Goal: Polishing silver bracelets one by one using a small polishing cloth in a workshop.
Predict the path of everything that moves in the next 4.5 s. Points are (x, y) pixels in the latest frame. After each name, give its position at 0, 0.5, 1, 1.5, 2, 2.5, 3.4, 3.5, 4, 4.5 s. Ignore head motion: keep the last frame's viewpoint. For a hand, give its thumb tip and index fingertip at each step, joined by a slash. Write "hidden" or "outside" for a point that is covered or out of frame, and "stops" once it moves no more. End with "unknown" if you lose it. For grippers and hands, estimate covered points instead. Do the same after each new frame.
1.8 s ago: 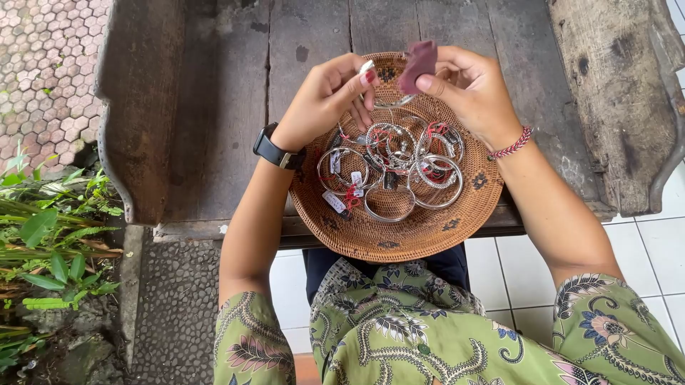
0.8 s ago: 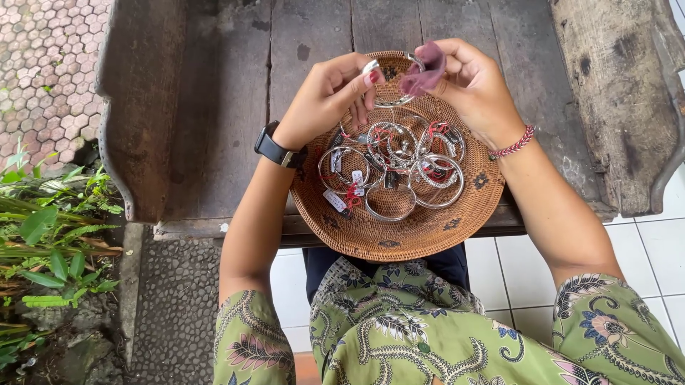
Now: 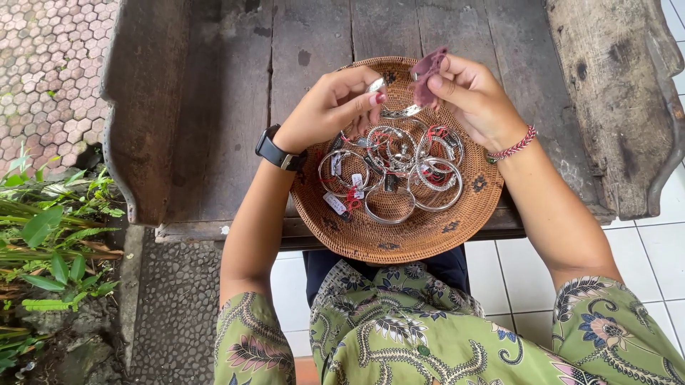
wide engraved silver cuff bracelet: (392, 98) (390, 101) (389, 104) (394, 114) (387, 121) (393, 110) (393, 106) (394, 105) (396, 110) (384, 113)
small maroon polishing cloth: (428, 76) (426, 81) (421, 88) (420, 105) (409, 116) (413, 90) (412, 87) (410, 89) (408, 92) (406, 109)
left hand: (381, 96)/(380, 107) (378, 91)/(366, 112) (382, 105)/(367, 129) (384, 111)/(369, 136) (393, 126)/(392, 137) (385, 114)/(386, 133) (385, 107)/(383, 130) (385, 108)/(383, 132) (386, 108)/(382, 132) (387, 118)/(382, 136)
right hand: (429, 84)/(416, 73) (425, 97)/(409, 76) (423, 105)/(406, 78) (418, 110)/(405, 116) (413, 118)/(412, 126) (421, 105)/(416, 70) (417, 92)/(418, 80) (416, 92)/(410, 79) (416, 93)/(414, 88) (406, 108)/(406, 108)

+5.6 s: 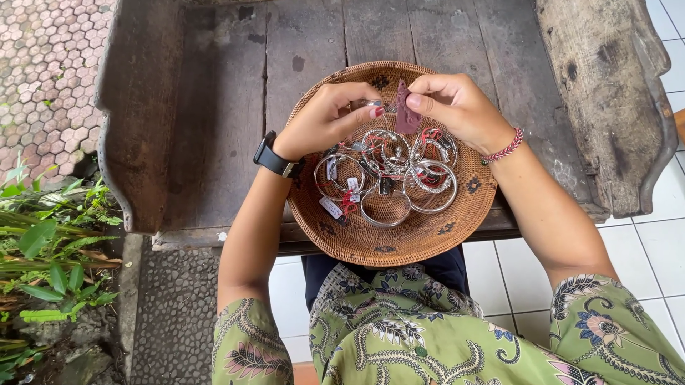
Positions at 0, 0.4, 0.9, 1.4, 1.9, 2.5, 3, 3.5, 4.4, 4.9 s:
wide engraved silver cuff bracelet: (381, 105) (381, 103) (380, 102) (378, 103) (377, 106) (390, 97) (388, 96) (387, 91) (393, 125) (388, 114)
small maroon polishing cloth: (406, 108) (404, 108) (405, 111) (404, 111) (399, 98) (406, 85) (408, 83) (413, 77) (404, 96) (402, 112)
left hand: (379, 109)/(388, 109) (379, 107)/(380, 112) (379, 108)/(381, 111) (380, 107)/(382, 107) (379, 107)/(377, 110) (373, 103)/(381, 102) (373, 98)/(377, 100) (366, 91)/(376, 93) (382, 126)/(392, 131) (378, 111)/(380, 120)
right hand: (405, 100)/(402, 109) (407, 99)/(403, 108) (406, 101)/(399, 109) (407, 108)/(397, 105) (398, 101)/(396, 88) (408, 84)/(409, 73) (401, 91)/(412, 90) (404, 84)/(415, 86) (414, 89)/(396, 93) (429, 71)/(399, 103)

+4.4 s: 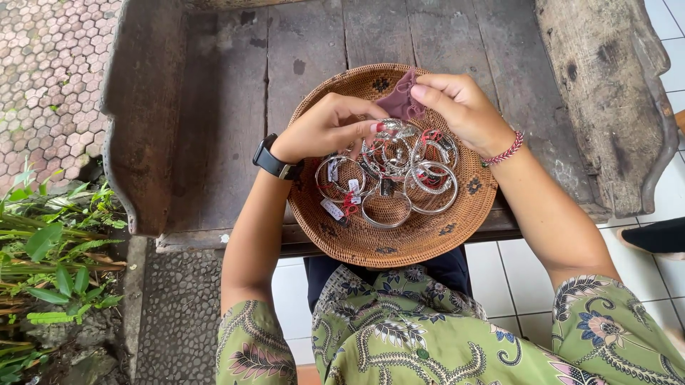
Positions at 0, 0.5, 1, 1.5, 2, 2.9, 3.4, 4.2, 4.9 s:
wide engraved silver cuff bracelet: (392, 127) (387, 117) (384, 122) (385, 129) (392, 131) (385, 127) (390, 112) (389, 115) (379, 114)
small maroon polishing cloth: (402, 98) (401, 114) (401, 125) (400, 129) (418, 130) (405, 134) (412, 119) (405, 123) (398, 121)
left hand: (380, 129)/(391, 133) (377, 113)/(379, 122) (381, 124)/(386, 131) (382, 129)/(390, 134) (382, 139)/(385, 146) (380, 130)/(383, 139) (377, 125)/(372, 147) (376, 117)/(359, 145) (381, 117)/(361, 130)
right hand: (412, 91)/(395, 96) (427, 74)/(397, 105) (399, 121)/(395, 115) (398, 129)/(391, 125) (412, 127)/(406, 127) (395, 127)/(392, 131) (420, 111)/(406, 105) (407, 114)/(396, 121) (391, 115)/(387, 114)

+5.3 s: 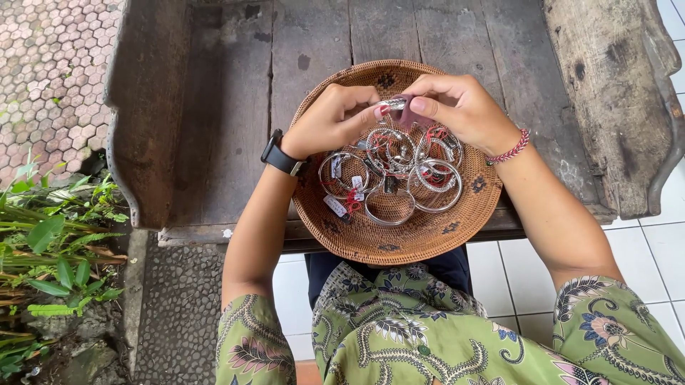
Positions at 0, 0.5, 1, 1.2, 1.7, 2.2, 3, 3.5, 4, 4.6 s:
wide engraved silver cuff bracelet: (393, 104) (396, 92) (393, 121) (390, 122) (395, 103) (388, 128) (394, 110) (395, 116) (395, 121) (391, 131)
small maroon polishing cloth: (414, 112) (411, 107) (419, 126) (413, 131) (421, 112) (408, 135) (414, 127) (419, 133) (422, 136) (413, 138)
left hand: (385, 105)/(376, 122) (371, 100)/(359, 125) (388, 124)/(378, 144) (392, 124)/(379, 142) (380, 108)/(388, 118) (385, 131)/(389, 141) (370, 112)/(371, 129) (379, 119)/(376, 132) (382, 123)/(378, 138) (390, 133)/(386, 143)
right hand: (403, 105)/(394, 110) (425, 104)/(412, 97) (410, 116)/(406, 121) (399, 126)/(402, 130) (413, 98)/(406, 114) (395, 128)/(398, 134) (420, 120)/(411, 130) (415, 121)/(415, 134) (410, 125)/(412, 140) (401, 132)/(399, 139)

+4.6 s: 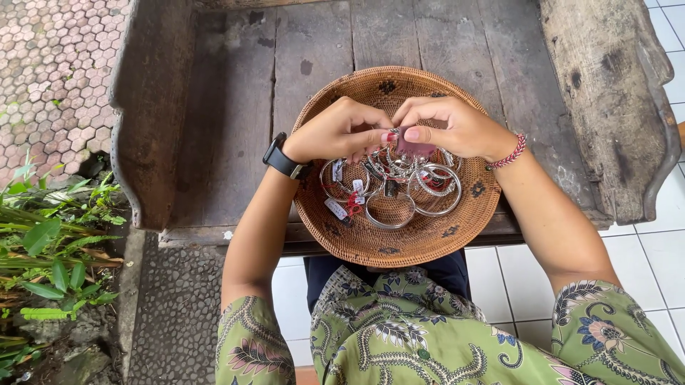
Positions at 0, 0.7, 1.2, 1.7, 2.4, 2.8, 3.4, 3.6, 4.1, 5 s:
wide engraved silver cuff bracelet: (393, 135) (398, 116) (398, 117) (398, 119) (391, 131) (397, 116) (397, 114) (397, 121) (399, 114) (393, 120)
small maroon polishing cloth: (414, 142) (419, 129) (419, 132) (419, 133) (413, 141) (420, 130) (428, 127) (427, 129) (428, 125) (420, 119)
left hand: (391, 137)/(387, 147) (374, 118)/(377, 132) (378, 122)/(377, 135) (380, 124)/(377, 137) (390, 131)/(386, 141) (374, 119)/(377, 134) (379, 119)/(382, 133) (385, 126)/(386, 141) (381, 120)/(382, 134) (391, 137)/(387, 145)
right hand: (402, 136)/(400, 144) (425, 119)/(417, 135) (422, 118)/(416, 135) (419, 121)/(412, 136) (401, 134)/(403, 142) (426, 115)/(419, 131) (418, 116)/(419, 131) (415, 117)/(416, 132) (419, 113)/(419, 129) (408, 109)/(407, 118)

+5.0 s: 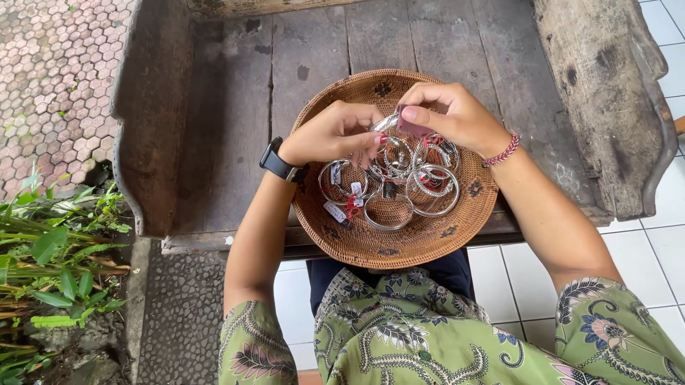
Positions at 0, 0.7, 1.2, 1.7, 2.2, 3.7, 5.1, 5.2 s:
wide engraved silver cuff bracelet: (386, 123) (388, 118) (392, 112) (396, 107) (395, 113) (394, 111) (383, 116) (382, 119)
small maroon polishing cloth: (413, 121) (413, 117) (421, 102) (427, 98) (418, 100) (418, 97) (410, 113) (407, 116)
left hand: (384, 140)/(381, 147) (385, 127)/(374, 142) (382, 130)/(375, 145) (381, 132)/(378, 144) (385, 137)/(374, 141) (384, 127)/(372, 130) (390, 124)/(380, 114) (391, 128)/(380, 116)
right hand: (401, 111)/(401, 120) (403, 115)/(389, 113) (415, 106)/(397, 102) (424, 97)/(408, 89) (414, 106)/(400, 91) (411, 97)/(394, 86) (395, 124)/(383, 94) (393, 128)/(384, 102)

